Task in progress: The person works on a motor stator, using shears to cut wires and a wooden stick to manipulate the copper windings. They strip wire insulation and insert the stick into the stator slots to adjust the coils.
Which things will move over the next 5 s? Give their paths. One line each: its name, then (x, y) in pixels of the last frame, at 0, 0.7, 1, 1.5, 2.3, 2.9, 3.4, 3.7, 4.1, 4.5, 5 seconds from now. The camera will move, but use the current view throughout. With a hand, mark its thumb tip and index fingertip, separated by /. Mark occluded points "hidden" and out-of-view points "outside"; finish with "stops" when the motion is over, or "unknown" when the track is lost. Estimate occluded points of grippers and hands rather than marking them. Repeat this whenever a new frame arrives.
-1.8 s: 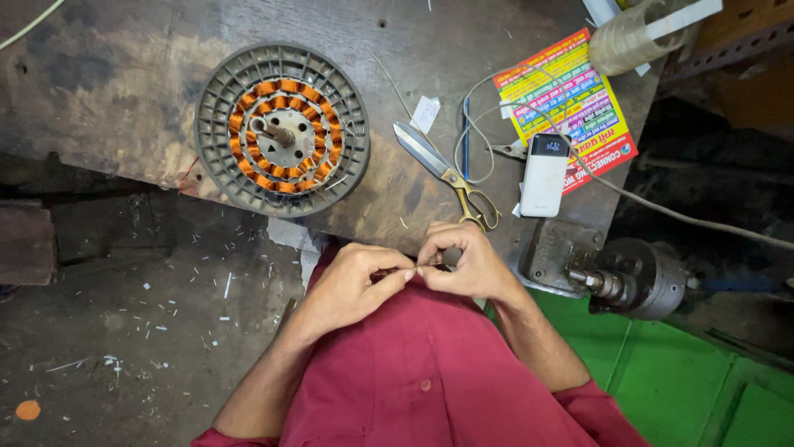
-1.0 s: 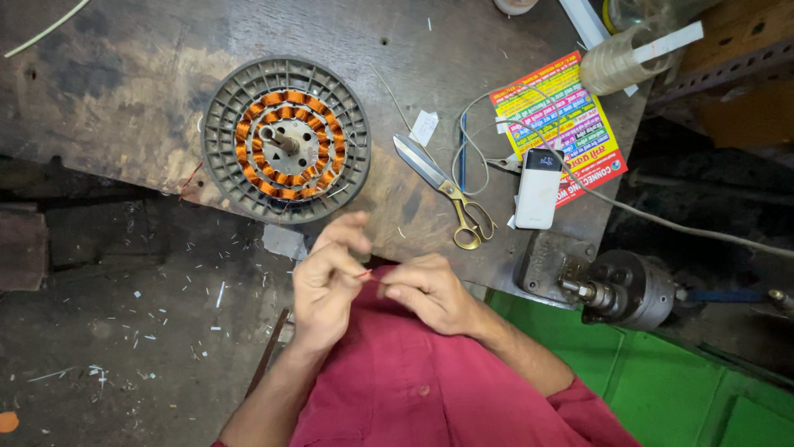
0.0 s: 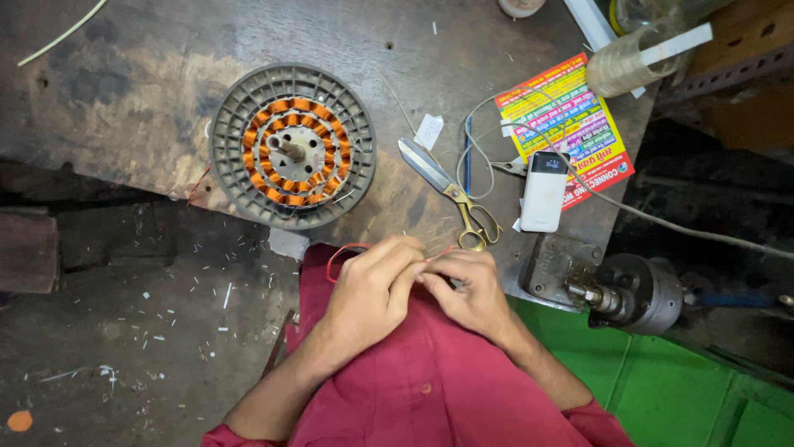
red and black lead wires: (403, 256) (433, 256) (422, 247) (429, 253) (434, 255) (431, 258) (427, 268) (428, 275) (413, 262) stops
left hand: (415, 266)/(416, 263) (417, 257)/(418, 256) (410, 247)/(413, 247) (417, 255)/(422, 256) (423, 260)/(427, 257) (422, 264)/(426, 260) (419, 272)/(423, 271) (420, 270)/(425, 292) (402, 269)/(407, 262) stops
right hand: (424, 274)/(425, 267) (428, 262)/(424, 259) (437, 259)/(422, 257) (436, 264)/(428, 261) (436, 262)/(438, 259) (436, 262)/(439, 260) (437, 270)/(441, 256) (434, 272)/(455, 273) (426, 257)/(460, 246) (420, 260)/(442, 252) (421, 261)/(449, 246)

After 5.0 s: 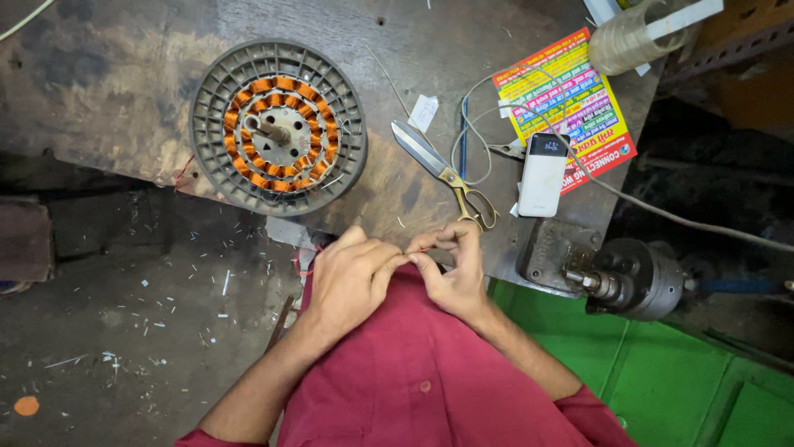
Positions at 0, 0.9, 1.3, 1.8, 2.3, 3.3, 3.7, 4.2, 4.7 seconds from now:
copper-wound motor stator: (280, 134) (280, 134) (280, 134) (280, 134) (280, 134) (280, 134) (280, 134) (269, 122) (315, 157)
grey ribbed plastic spool: (278, 128) (278, 128) (278, 128) (278, 128) (278, 128) (278, 128) (278, 128) (272, 119) (320, 147)
red and black lead wires: (408, 257) (380, 260) (268, 298) (330, 316) (360, 286) (349, 267) (386, 151) (354, 137) (417, 185)
left hand: (399, 258)/(397, 254) (362, 263)/(367, 257) (283, 331)/(282, 330) (317, 343)/(332, 323) (332, 302)/(329, 287) (313, 287)/(320, 268) (257, 242)/(262, 219) (236, 203)/(224, 131) (326, 291)/(324, 181)
right hand: (414, 252)/(442, 237) (390, 258)/(408, 235) (293, 345)/(256, 309) (336, 321)/(342, 305) (336, 297)/(354, 287) (377, 267)/(370, 263) (394, 156)/(389, 173) (361, 138)/(362, 160) (423, 193)/(411, 198)

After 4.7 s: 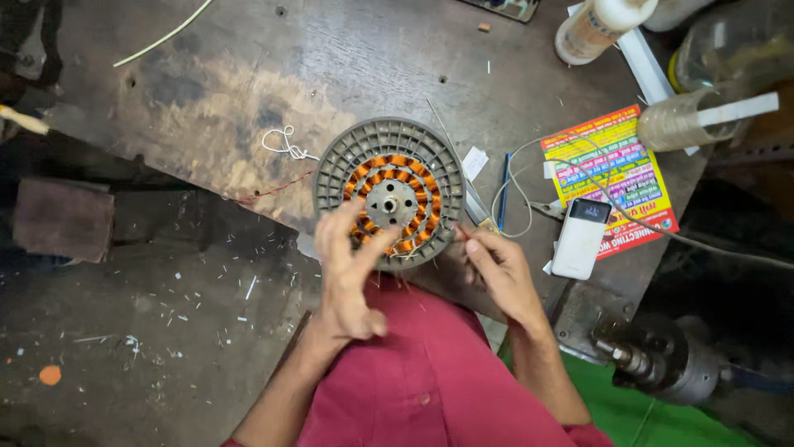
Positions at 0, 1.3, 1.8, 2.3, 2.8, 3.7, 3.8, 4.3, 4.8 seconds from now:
copper-wound motor stator: (392, 205) (338, 286) (335, 315) (327, 328) (330, 326) (347, 318) (347, 319) (351, 317) (320, 302)
red and black lead wires: (465, 235) (416, 296) (470, 286) (450, 307) (438, 306) (446, 302) (448, 301) (452, 301) (460, 242)
left hand: (384, 325)/(390, 223) (383, 370)/(286, 222) (361, 411)/(307, 234) (366, 410)/(308, 248) (359, 407)/(318, 251) (375, 397)/(332, 245) (374, 396)/(334, 244) (384, 394)/(335, 245) (317, 407)/(329, 266)
right hand: (471, 243)/(458, 246) (430, 271)/(408, 273) (510, 284)/(489, 269) (459, 315)/(467, 301) (447, 321)/(449, 306) (453, 314)/(455, 301) (464, 312)/(460, 298) (469, 301)/(470, 297) (501, 234)/(507, 216)

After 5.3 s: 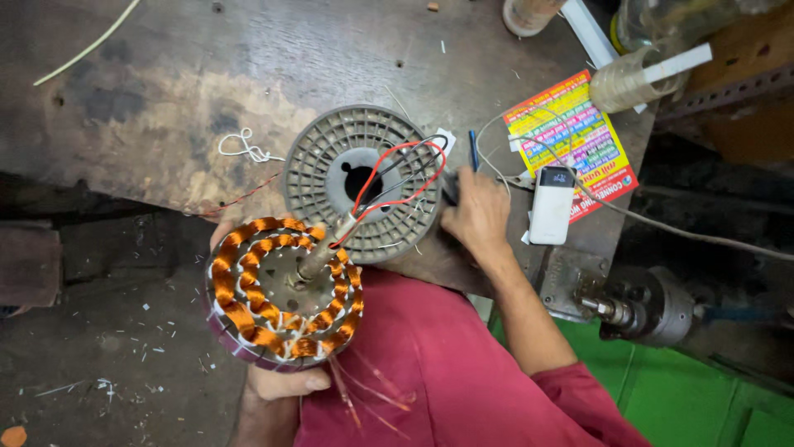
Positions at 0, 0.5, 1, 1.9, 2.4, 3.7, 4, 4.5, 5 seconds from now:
copper-wound motor stator: (287, 292) (305, 274) (334, 283) (351, 298) (334, 297) (369, 240) (383, 197) (378, 193) (378, 193)
brass-handled shears: (452, 192) (479, 223) (482, 276) (474, 276) (464, 273) (479, 285) (437, 268) stops
red and black lead wires: (397, 176) (407, 128) (458, 140) (463, 144) (484, 160) (494, 169) (460, 154) (412, 186) (407, 187)
left hand: (318, 384)/(319, 327) (365, 356)/(350, 298) (412, 333)/(238, 262) (354, 328)/(309, 331) (409, 359)/(328, 265) (369, 313)/(378, 218) (383, 251)/(316, 168) (369, 206)/(363, 188) (372, 202)/(362, 192)
right hand: (454, 206)/(462, 179) (472, 232)/(472, 230) (463, 306)/(479, 276) (450, 302)/(465, 262) (431, 298)/(448, 265) (418, 231)/(400, 207) (398, 186)/(392, 189) (366, 204)/(373, 191) (367, 207)/(368, 182)

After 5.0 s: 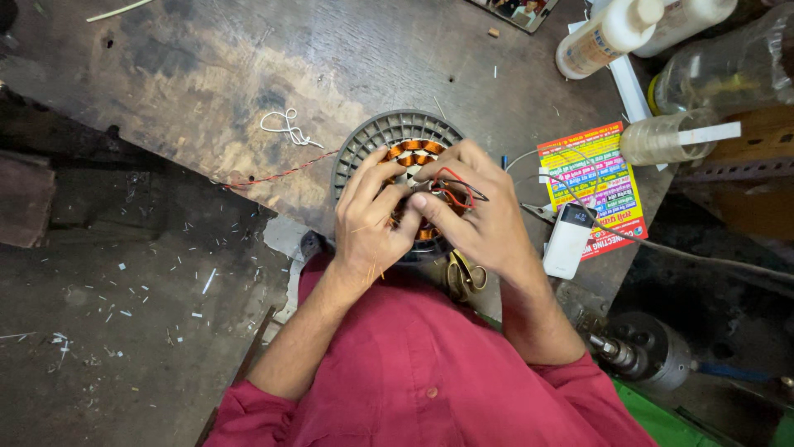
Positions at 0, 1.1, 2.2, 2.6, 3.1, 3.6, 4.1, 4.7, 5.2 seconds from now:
red and black lead wires: (454, 190) (448, 215) (412, 205) (435, 190) (435, 185) (426, 197) (427, 197) (427, 189) (421, 194)
left hand: (412, 198)/(405, 187) (409, 205)/(407, 192) (397, 219)/(394, 219) (409, 216)/(404, 212) (408, 236)/(391, 140) (420, 232)/(376, 158) (430, 233)/(383, 160) (426, 249)/(407, 185) (428, 258)/(418, 226)
right hand: (418, 201)/(424, 177) (438, 217)/(438, 200) (441, 209)/(436, 194) (422, 228)/(430, 210) (414, 209)/(419, 199) (412, 225)/(413, 222) (419, 225)/(420, 224) (433, 214)/(430, 209) (424, 220)/(424, 212)

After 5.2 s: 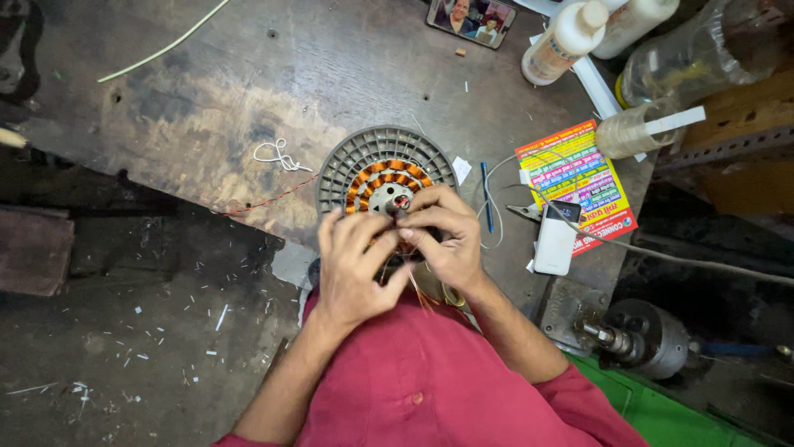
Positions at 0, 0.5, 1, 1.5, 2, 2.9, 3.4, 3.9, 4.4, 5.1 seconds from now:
left hand: (413, 267)/(400, 238) (378, 255)/(390, 227) (406, 233)/(401, 231) (398, 236)/(397, 224) (396, 233)/(393, 225) (392, 246)/(387, 242) (397, 242)/(391, 237) (402, 243)/(398, 234) (375, 213)/(371, 217) (374, 225)/(370, 225)
right hand: (405, 231)/(405, 224) (405, 235)/(404, 225) (405, 233)/(410, 227) (398, 244)/(403, 226) (400, 241)/(404, 223) (431, 198)/(430, 192) (413, 226)/(413, 218) (407, 241)/(406, 228) (415, 248)/(414, 236) (419, 242)/(426, 241)

